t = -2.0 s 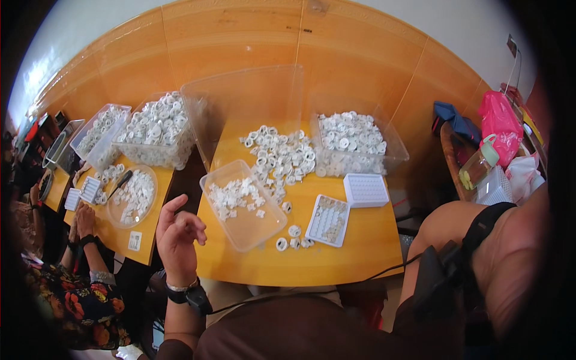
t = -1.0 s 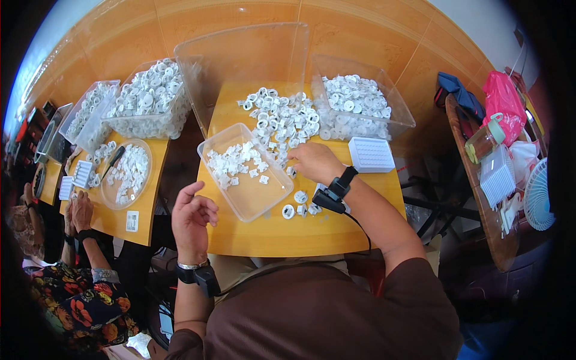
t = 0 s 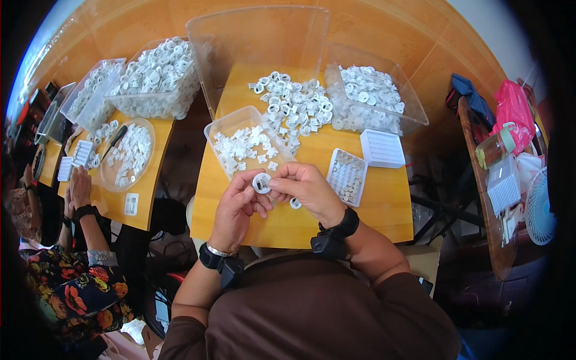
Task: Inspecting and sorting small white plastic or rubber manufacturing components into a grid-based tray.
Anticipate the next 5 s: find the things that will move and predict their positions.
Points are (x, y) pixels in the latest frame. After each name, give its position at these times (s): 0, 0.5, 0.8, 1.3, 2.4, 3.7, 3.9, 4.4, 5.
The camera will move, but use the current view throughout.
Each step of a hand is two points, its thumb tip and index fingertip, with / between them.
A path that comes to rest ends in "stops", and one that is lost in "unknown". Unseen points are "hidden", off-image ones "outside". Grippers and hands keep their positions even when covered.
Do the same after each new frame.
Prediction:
round white plastic housing: (262, 184) (218, 177) (230, 180) (247, 181) (260, 195) (273, 197) (275, 195) (279, 200) (268, 195)
silver button cell: hidden hidden hidden hidden (329, 176) (284, 191) (280, 196) hidden hidden
left hand: (250, 186)/(263, 174) (207, 180)/(221, 172) (215, 181)/(228, 175) (228, 180)/(241, 178) (242, 192)/(255, 188) (257, 197)/(273, 190) (262, 198)/(274, 190) (271, 206)/(276, 199) (254, 196)/(263, 194)
right hand: (272, 181)/(271, 183) (296, 155)/(294, 156) (344, 176)/(344, 172) (350, 185)/(350, 180) (332, 178)/(328, 173) (287, 194)/(286, 192) (287, 198)/(288, 193) (283, 203)/(287, 201) (323, 171)/(324, 165)

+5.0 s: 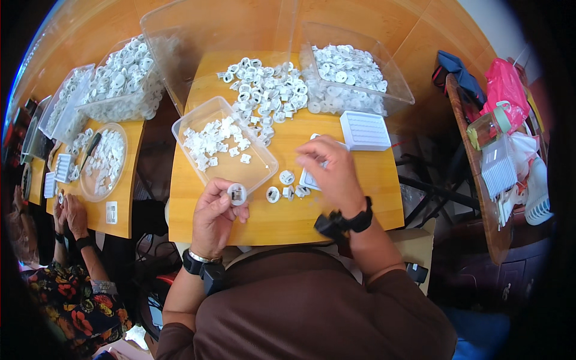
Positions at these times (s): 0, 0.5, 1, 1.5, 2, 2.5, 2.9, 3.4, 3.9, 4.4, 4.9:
round white plastic housing: (237, 194) (234, 195) (246, 195) (248, 195) (252, 196) (254, 199) (252, 199) (253, 196) (255, 200) (236, 193) (248, 199)
silver button cell: hidden hidden (278, 180) (250, 195) hidden hidden hidden hidden hidden hidden hidden
left hand: (225, 195)/(235, 191) (218, 196)/(231, 191) (231, 196)/(242, 189) (241, 197)/(248, 190) (243, 199)/(252, 191) (244, 201)/(252, 195) (242, 201)/(253, 193) (244, 200)/(253, 191) (245, 203)/(252, 194) (223, 193)/(233, 188) (243, 198)/(247, 195)
right hand: (300, 161)/(300, 154) (318, 152)/(320, 153) (288, 180)/(289, 175) (261, 198)/(259, 192) (257, 194)/(260, 186) (259, 198)/(260, 193) (258, 195)/(261, 194) (258, 192)/(260, 191) (256, 199)/(258, 192) (253, 191)/(249, 180) (257, 198)/(251, 189)

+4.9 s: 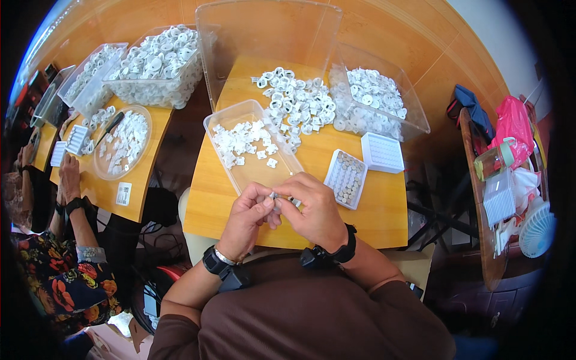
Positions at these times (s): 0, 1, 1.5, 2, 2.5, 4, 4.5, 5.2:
round white plastic housing: (274, 201) (258, 196) (229, 187) (233, 188) (245, 201) (265, 196) (269, 192) (272, 193)
small white plastic cover: (272, 163) (272, 163) (265, 166) (258, 168) (260, 199) (266, 198) hidden hidden
left hand: (268, 199)/(272, 197) (248, 194)/(255, 191) (214, 186)/(226, 183) (219, 188)/(229, 184) (228, 195)/(244, 192) (252, 192)/(265, 190) (269, 205)/(272, 178) (270, 209)/(272, 178)
right hand: (282, 200)/(278, 191) (265, 208)/(264, 196) (272, 162)/(273, 163) (266, 168)/(265, 165) (263, 199)/(258, 193) (274, 192)/(276, 188) (278, 190)/(286, 190) (277, 193)/(282, 192)

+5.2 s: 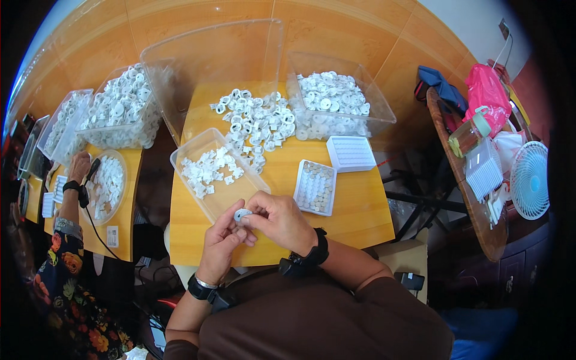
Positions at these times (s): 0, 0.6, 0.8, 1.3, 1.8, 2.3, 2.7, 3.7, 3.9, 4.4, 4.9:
round white plastic housing: hidden (279, 202) (279, 202) (278, 201) (272, 208) (253, 222) (248, 215) (251, 227) (252, 226) (249, 224) (253, 230)
silver button cell: hidden hidden hidden hidden hidden hidden hidden hidden hidden (291, 197) (254, 229)
left hand: (244, 231)/(241, 202) (225, 226)/(229, 204) (226, 224)/(232, 207) (226, 223)/(235, 209) (245, 224)/(251, 202) (245, 225)/(259, 210) (240, 219)/(248, 207) (238, 226)/(248, 222) (235, 222)/(249, 221) (231, 223)/(244, 217) (242, 230)/(250, 224)
right hand: (246, 216)/(252, 214) (347, 99)/(345, 91) (321, 149)/(319, 143) (285, 202)/(280, 197) (279, 197)/(269, 202) (261, 212)/(254, 221) (258, 214)/(256, 209) (313, 174)/(312, 171) (315, 175)/(314, 172) (298, 197)/(297, 193) (260, 230)/(262, 227)

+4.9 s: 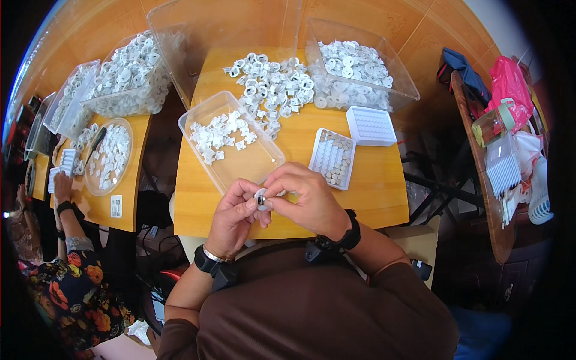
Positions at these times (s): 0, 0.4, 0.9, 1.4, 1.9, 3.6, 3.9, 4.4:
round white plastic housing: (263, 200) (267, 205) (256, 193) (258, 193) (262, 195) (195, 194) (199, 194) (218, 191)
small white plastic cover: (240, 145) (240, 145) (240, 145) (240, 145) (240, 145) hidden hidden (242, 164)
silver button cell: hidden hidden hidden (329, 156) (264, 194) hidden hidden hidden
left hand: (251, 199)/(260, 193) (258, 205)/(266, 198) (242, 190)/(253, 187) (241, 190)/(253, 187) (252, 195)/(260, 188) (181, 195)/(191, 190) (185, 196)/(195, 190) (202, 192)/(214, 186)
right hand: (271, 200)/(273, 197) (274, 209)/(277, 199) (350, 156)/(350, 153) (335, 159)/(338, 157) (274, 195)/(275, 192) (247, 147)/(246, 146) (246, 141)/(248, 144) (246, 163)/(240, 163)

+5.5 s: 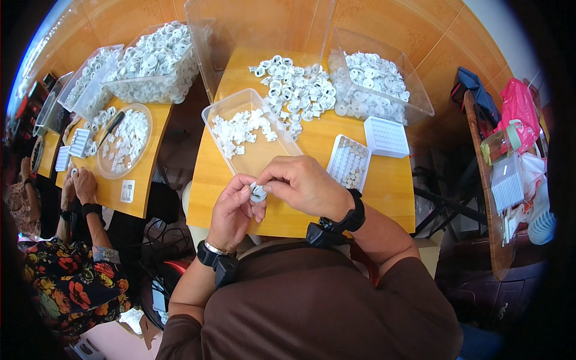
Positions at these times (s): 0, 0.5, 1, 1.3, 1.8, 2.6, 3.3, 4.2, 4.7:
round white plastic housing: (257, 192) (258, 192) (259, 193) (258, 189) (265, 180) (264, 182) (262, 180) (262, 181) (263, 186)
left hand: (245, 185)/(255, 183) (246, 185)/(256, 183) (248, 187)/(257, 184) (248, 186)/(258, 181) (259, 189)/(265, 169) stops
right hand: (269, 187)/(264, 182) (269, 188)/(265, 184) (270, 189)/(265, 186) (268, 189)/(264, 184) (269, 181)/(273, 174) (271, 183)/(272, 177) (272, 185)/(267, 174) (272, 181)/(273, 178) (272, 184)/(276, 181)

